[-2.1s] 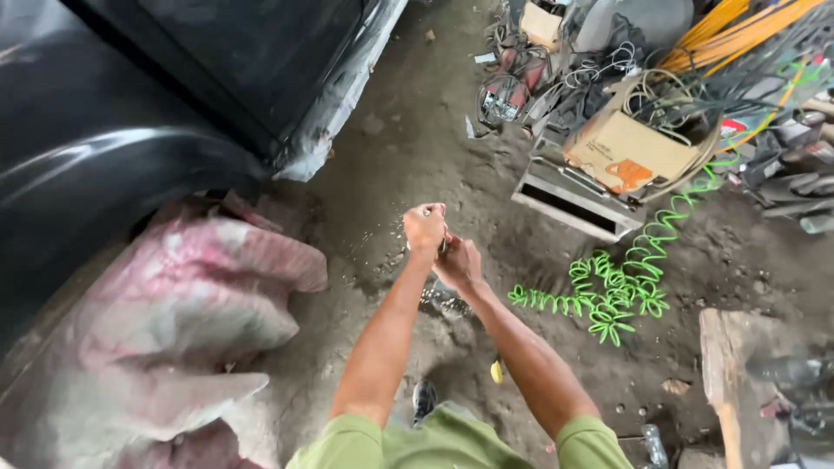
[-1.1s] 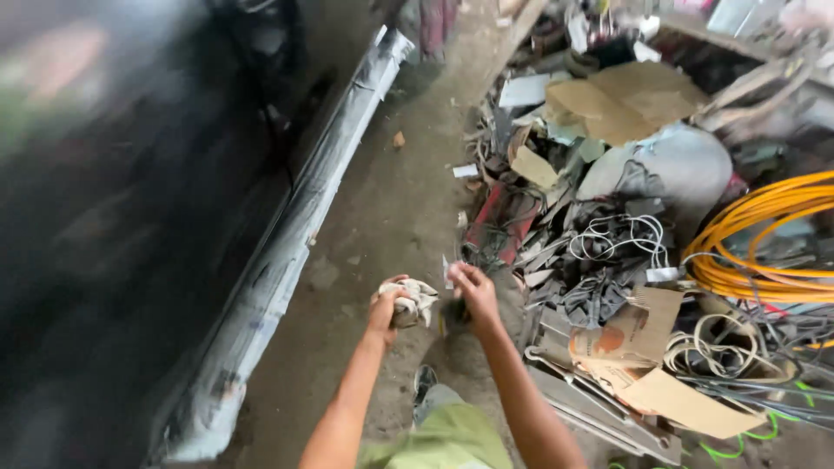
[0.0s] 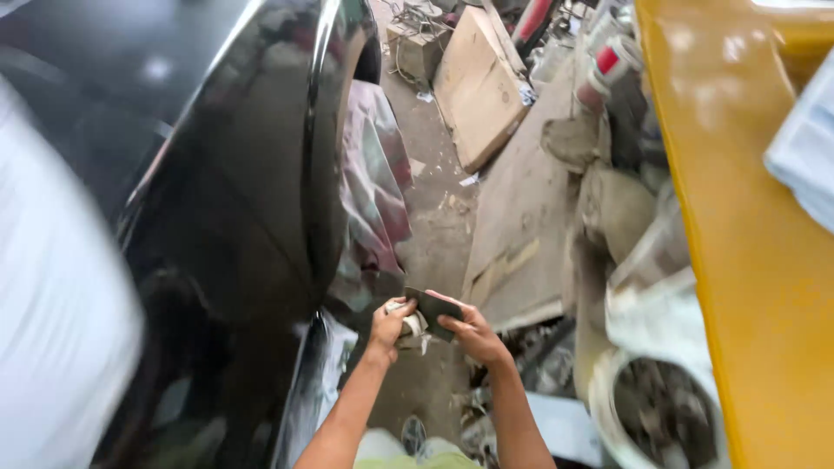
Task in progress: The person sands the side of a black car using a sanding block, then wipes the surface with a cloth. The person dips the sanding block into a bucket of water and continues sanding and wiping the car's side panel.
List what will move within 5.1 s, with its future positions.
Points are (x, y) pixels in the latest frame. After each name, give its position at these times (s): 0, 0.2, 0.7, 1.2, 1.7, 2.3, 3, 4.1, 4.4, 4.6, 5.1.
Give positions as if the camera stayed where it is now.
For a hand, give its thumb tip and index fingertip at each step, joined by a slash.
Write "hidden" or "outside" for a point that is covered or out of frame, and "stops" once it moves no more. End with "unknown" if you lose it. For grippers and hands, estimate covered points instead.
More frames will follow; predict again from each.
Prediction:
off-white cloth rag: (408, 323) (419, 229) (435, 92) (433, 22) outside outside outside outside stops
dark grey sanding block: (435, 313) (444, 209) (453, 70) (458, 6) outside outside outside outside outside stops
left hand: (411, 298)/(411, 296) (425, 212)/(424, 212) (439, 76)/(439, 81) (428, 7)/(427, 12) outside outside outside outside outside outside outside
right hand: (437, 317)/(427, 294) (446, 215)/(438, 201) (454, 72)/(449, 62) outside/(453, 3) outside outside outside outside outside outside outside

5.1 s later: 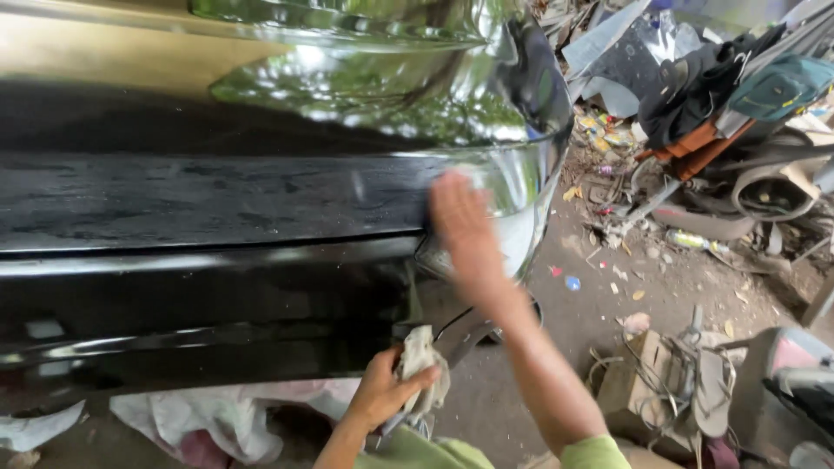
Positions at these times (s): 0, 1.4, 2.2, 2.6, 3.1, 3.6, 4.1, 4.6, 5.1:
off-white cloth rag: (421, 369) (347, 388) (370, 397) (368, 395) (371, 397) (363, 398) (378, 402) (359, 411) (354, 421)
dark grey sanding block: (450, 199) (473, 231) (435, 235) (478, 240) (442, 243) (484, 238) (394, 237) (478, 242) (437, 245)
left hand: (434, 365)/(427, 351) (351, 364)/(365, 372) (374, 375)/(381, 384) (374, 374)/(380, 385) (378, 374)/(383, 387) (370, 375)/(380, 384) (382, 381)/(381, 392) (371, 387)/(378, 392) (369, 402)/(378, 367)
right hand: (474, 208)/(464, 169) (479, 270)/(483, 206) (437, 271)/(425, 222) (480, 266)/(471, 218) (435, 278)/(430, 229) (494, 268)/(493, 213) (388, 275)/(379, 223) (472, 269)/(465, 217) (437, 279)/(437, 224)

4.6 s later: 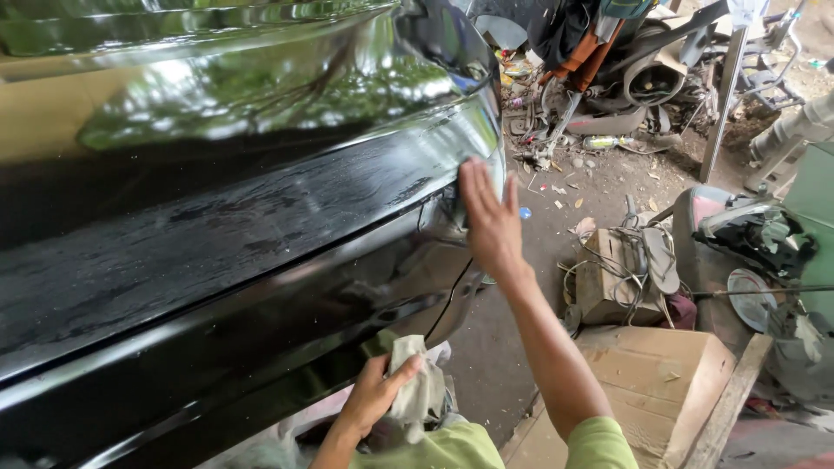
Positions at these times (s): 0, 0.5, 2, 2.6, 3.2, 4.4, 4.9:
off-white cloth rag: (416, 383) (415, 394) (380, 415) (386, 414) (321, 445) (238, 409) (144, 252)
dark grey sanding block: (469, 190) (436, 205) (400, 194) (408, 184) (277, 233) (305, 237) (524, 218)
left hand: (419, 358)/(423, 361) (423, 371)/(414, 339) (384, 394)/(388, 379) (388, 395)/(389, 381) (327, 421)/(330, 405) (237, 406)/(242, 360) (240, 236)/(164, 193)
right hand: (471, 217)/(450, 171) (444, 237)/(430, 185) (408, 223)/(398, 167) (420, 217)/(397, 163) (289, 270)/(251, 224) (316, 279)/(282, 228) (531, 248)/(524, 184)

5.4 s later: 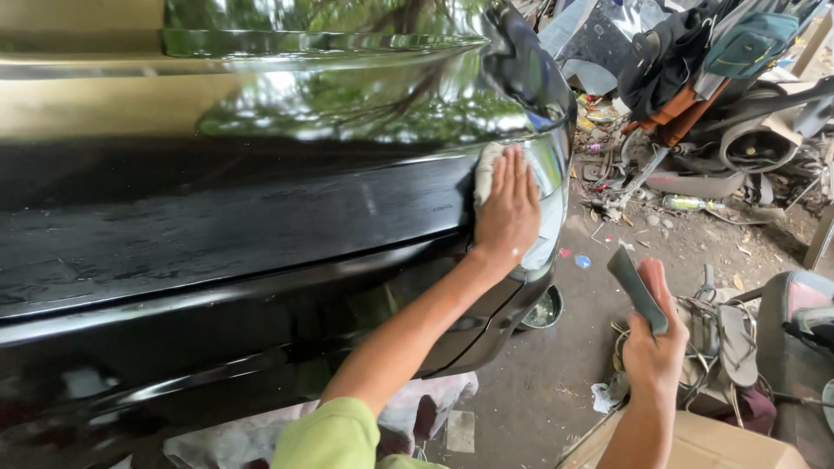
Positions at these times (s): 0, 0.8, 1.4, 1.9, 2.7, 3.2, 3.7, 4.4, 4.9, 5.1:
off-white cloth rag: (495, 177) (157, 245) (122, 257) (114, 261) (123, 252) (113, 256) stops
dark grey sanding block: (636, 289) (473, 227) (412, 228) (509, 206) (499, 182) (389, 206) (421, 219) (385, 222) (490, 220) (401, 235)
left hand: (521, 186)/(526, 158) (212, 288)/(210, 234) (157, 278)/(167, 236) (151, 285)/(158, 244) (169, 281)/(169, 237) stops
right hand: (635, 313)/(656, 262) (483, 272)/(480, 208) (436, 265)/(419, 209) (508, 240)/(505, 175) (491, 225)/(484, 158) (407, 252)/(384, 182) (434, 256)/(414, 203) (408, 261)/(386, 206) (495, 243)/(495, 186) (437, 276)/(419, 215)

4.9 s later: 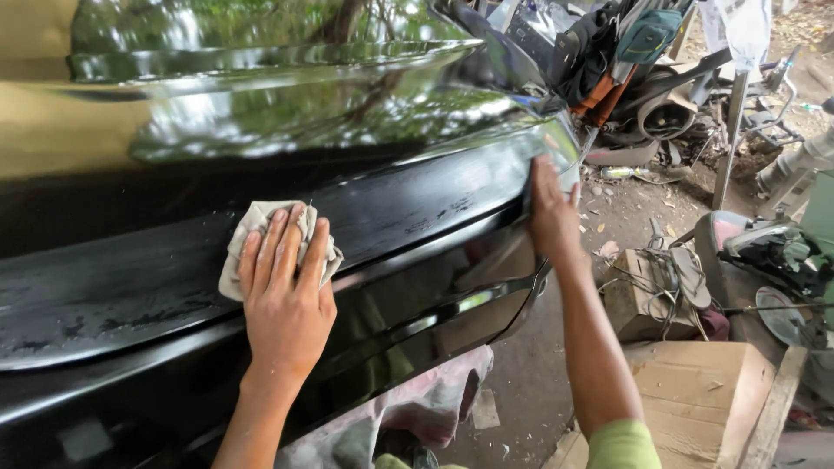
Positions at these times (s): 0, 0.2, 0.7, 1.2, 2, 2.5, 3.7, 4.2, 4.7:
off-white cloth rag: (279, 248) (277, 247) (280, 251) (282, 251) (291, 241) (474, 165) (495, 147) (497, 153) (503, 146)
dark grey sanding block: (538, 182) (470, 208) (499, 208) (552, 173) (572, 146) (536, 181) (578, 145) (582, 121) (563, 141)
left hand: (320, 267)/(320, 221) (319, 267)/(322, 220) (319, 268)/(321, 223) (322, 270)/(326, 226) (322, 246)/(315, 222) (506, 176)/(510, 146) (516, 146)/(502, 133) (512, 155)/(501, 140) (519, 151)/(506, 137)
right hand: (544, 201)/(541, 153) (504, 237)/(489, 185) (524, 237)/(499, 188) (556, 199)/(547, 142) (585, 168)/(575, 116) (572, 194)/(544, 161) (588, 163)/(574, 135) (589, 138)/(578, 106) (580, 151)/(568, 119)

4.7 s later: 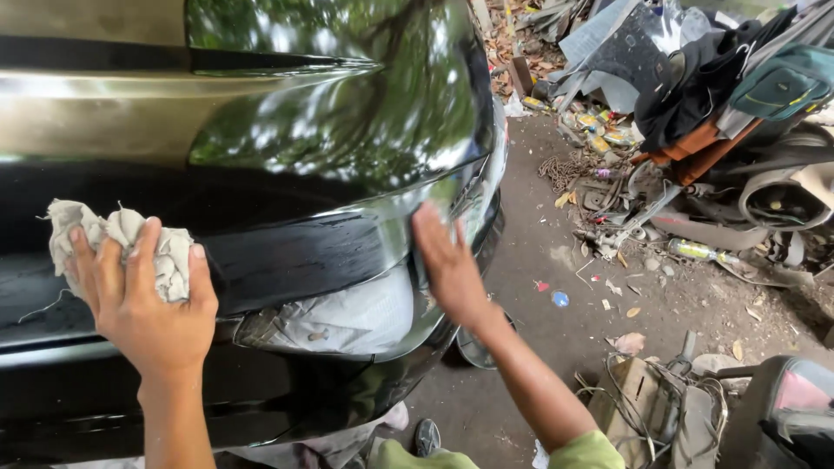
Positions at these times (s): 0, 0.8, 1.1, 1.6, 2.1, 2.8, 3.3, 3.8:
dark grey sanding block: (427, 229) (439, 217) (413, 220) (418, 219) (459, 184) (453, 197) (468, 188) (429, 225)
right hand: (458, 249)/(437, 203) (457, 248)/(430, 205) (446, 233)/(429, 192) (424, 242)/(407, 201) (463, 205)/(463, 161) (455, 217)/(448, 175) (467, 218)/(464, 174) (453, 233)/(443, 195)

